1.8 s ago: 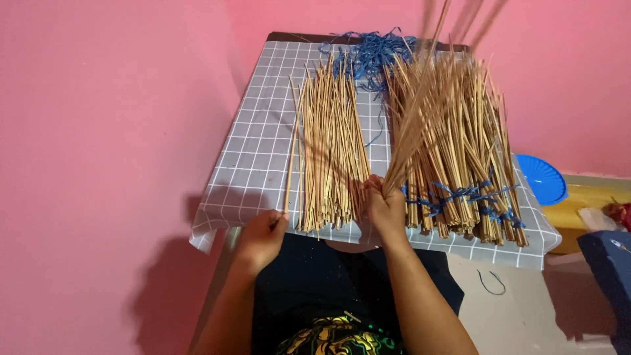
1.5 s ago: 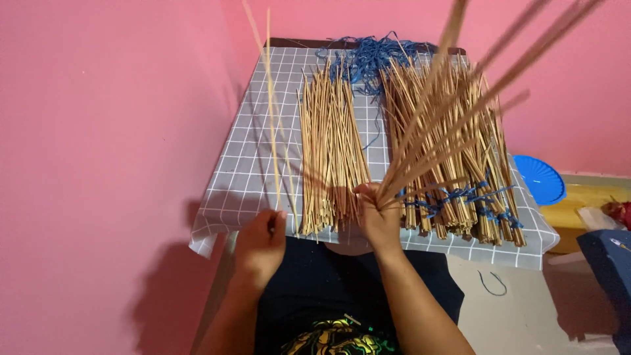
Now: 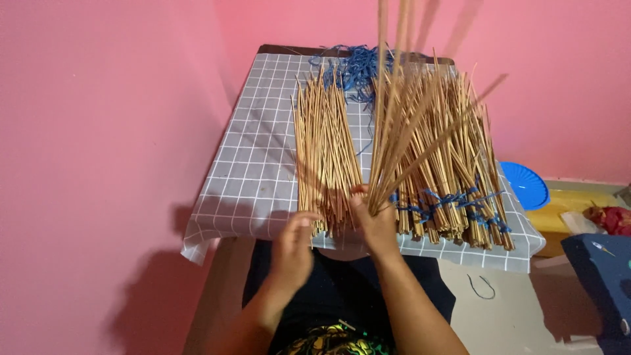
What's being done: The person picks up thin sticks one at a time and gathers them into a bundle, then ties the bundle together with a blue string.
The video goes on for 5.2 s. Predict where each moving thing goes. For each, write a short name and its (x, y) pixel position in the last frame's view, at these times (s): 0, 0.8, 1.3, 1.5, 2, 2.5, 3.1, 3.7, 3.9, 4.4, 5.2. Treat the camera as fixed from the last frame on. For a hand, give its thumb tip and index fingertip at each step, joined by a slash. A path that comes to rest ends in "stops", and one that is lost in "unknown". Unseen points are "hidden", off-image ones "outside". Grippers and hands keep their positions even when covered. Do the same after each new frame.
bundle of thin sticks: (404, 123) (241, 130) (267, 161) (248, 146) (237, 176) (220, 167) (239, 180) (212, 180) (234, 162) (238, 239) (325, 264)
left hand: (306, 222)/(319, 218) (293, 161)/(313, 183) (326, 176)/(335, 210) (308, 180)/(325, 212) (314, 193)/(314, 222) (331, 208)/(329, 220) (311, 191)/(311, 222) (308, 200)/(311, 241) (320, 227)/(314, 263) (385, 285)/(377, 249) (325, 276)/(311, 282)
right hand: (353, 198)/(350, 200) (328, 243)/(321, 245) (403, 234)/(396, 204) (343, 243)/(354, 212) (337, 253)/(349, 244) (353, 237)/(360, 237) (361, 245)/(361, 233) (341, 261)/(345, 266) (338, 282)/(339, 301) (387, 283)/(371, 253) (389, 109)/(387, 104)

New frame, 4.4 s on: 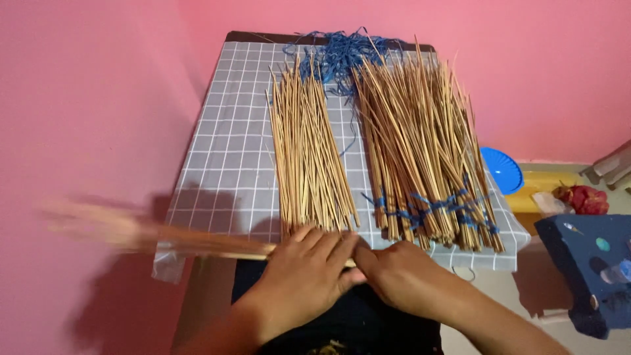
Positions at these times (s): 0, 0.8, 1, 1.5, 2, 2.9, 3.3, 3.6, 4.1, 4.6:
bundle of thin sticks: (207, 243) (305, 258) (303, 259) (305, 218) (309, 191) (243, 287) (200, 275) (258, 286) (210, 298) (280, 171)
blue string: hidden (352, 88) (359, 76) (305, 47) (312, 202) (373, 267) (312, 239) (378, 297) hidden hidden
left hand: (364, 280)/(355, 243) (305, 270)/(291, 277) (301, 269)/(289, 276) (305, 225)/(301, 239) (301, 197)/(308, 157) (364, 284)/(357, 272) (300, 236)/(295, 235) (364, 303)/(358, 299) (323, 257)/(321, 261) (342, 251)/(342, 245)
right hand: (367, 275)/(350, 246) (363, 93)/(361, 88) (369, 87)/(366, 87) (359, 63)/(355, 62) (349, 200)/(333, 206) (381, 222)/(394, 233) (320, 267)/(314, 271) (370, 267)/(363, 270) (343, 267)/(328, 251) (353, 241)/(347, 239)

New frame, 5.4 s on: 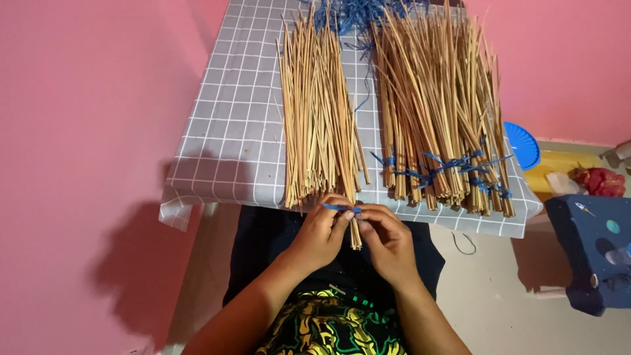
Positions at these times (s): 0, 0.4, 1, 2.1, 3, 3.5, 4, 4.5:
bundle of thin sticks: (344, 163) (344, 163) (349, 162) (353, 169) (360, 165) (360, 160) (355, 161) (379, 128)
blue string: (350, 209) (350, 208) (348, 205) (356, 224) (359, 219) (366, 215) (363, 216) (357, 224)
left hand: (348, 212)/(352, 210) (349, 212)/(348, 209) (343, 210)/(347, 209) (349, 218)/(341, 206) (352, 219)/(359, 216) (339, 212)/(338, 212) (346, 219)/(350, 219) (338, 221)/(339, 207)
right hand: (361, 224)/(358, 215) (353, 219)/(362, 199) (356, 214)/(353, 199) (355, 225)/(354, 213) (361, 217)/(360, 217) (387, 218)/(383, 218) (382, 216)/(370, 210) (354, 232)/(353, 223)

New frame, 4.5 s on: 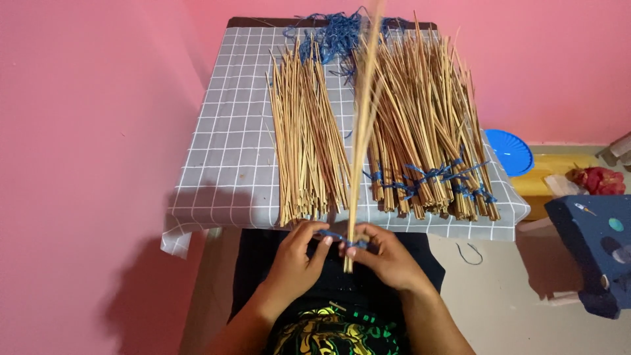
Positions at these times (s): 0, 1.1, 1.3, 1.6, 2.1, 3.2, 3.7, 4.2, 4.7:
bundle of thin sticks: (360, 148) (448, 108) (446, 121) (429, 131) (429, 131) hidden hidden hidden hidden
blue string: (347, 242) (419, 178) (432, 166) stops
small bunch of thin sticks: hidden hidden hidden hidden (251, 138) (461, 103) (447, 87) (368, 79) hidden
thin stick: hidden hidden hidden hidden hidden (273, 164) (219, 142) (266, 118) (282, 128)
thin stick: hidden hidden hidden hidden hidden hidden (225, 98) (259, 93) (256, 100)
left hand: (329, 239)/(329, 226) (286, 230)/(288, 222) (274, 213)/(268, 207) (288, 203)/(275, 195) (263, 202)/(257, 219) (265, 219)/(261, 229) (218, 182)/(221, 199) (253, 166)/(250, 178) (263, 175)/(262, 177)
right hand: (346, 249)/(344, 241) (467, 156)/(464, 156) (455, 170)/(453, 170) (448, 178)/(450, 168) (376, 223)/(374, 219) (356, 196)/(354, 190) (352, 201)/(346, 188) (337, 177)/(328, 169) (312, 104)/(316, 103)

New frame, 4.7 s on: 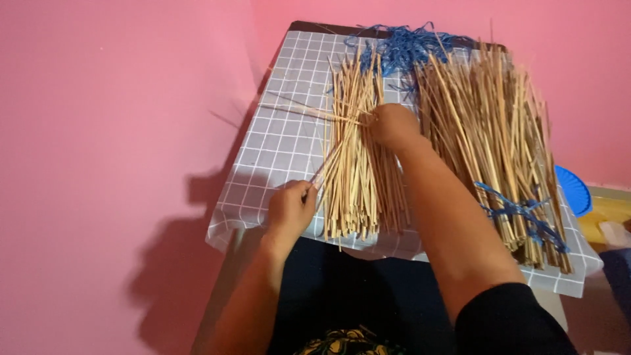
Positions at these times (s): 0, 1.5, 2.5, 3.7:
small bunch of thin sticks: hidden (394, 107) (338, 214) (346, 204)
thin stick: (340, 146) (336, 145) (324, 211) hidden
left hand: (314, 191)/(313, 193) (321, 190)/(317, 196) (300, 276)/(312, 278) (369, 269)/(349, 215)
right hand: (374, 124)/(376, 123) (356, 157)/(370, 156) (342, 327)/(326, 315) (356, 246)/(356, 244)

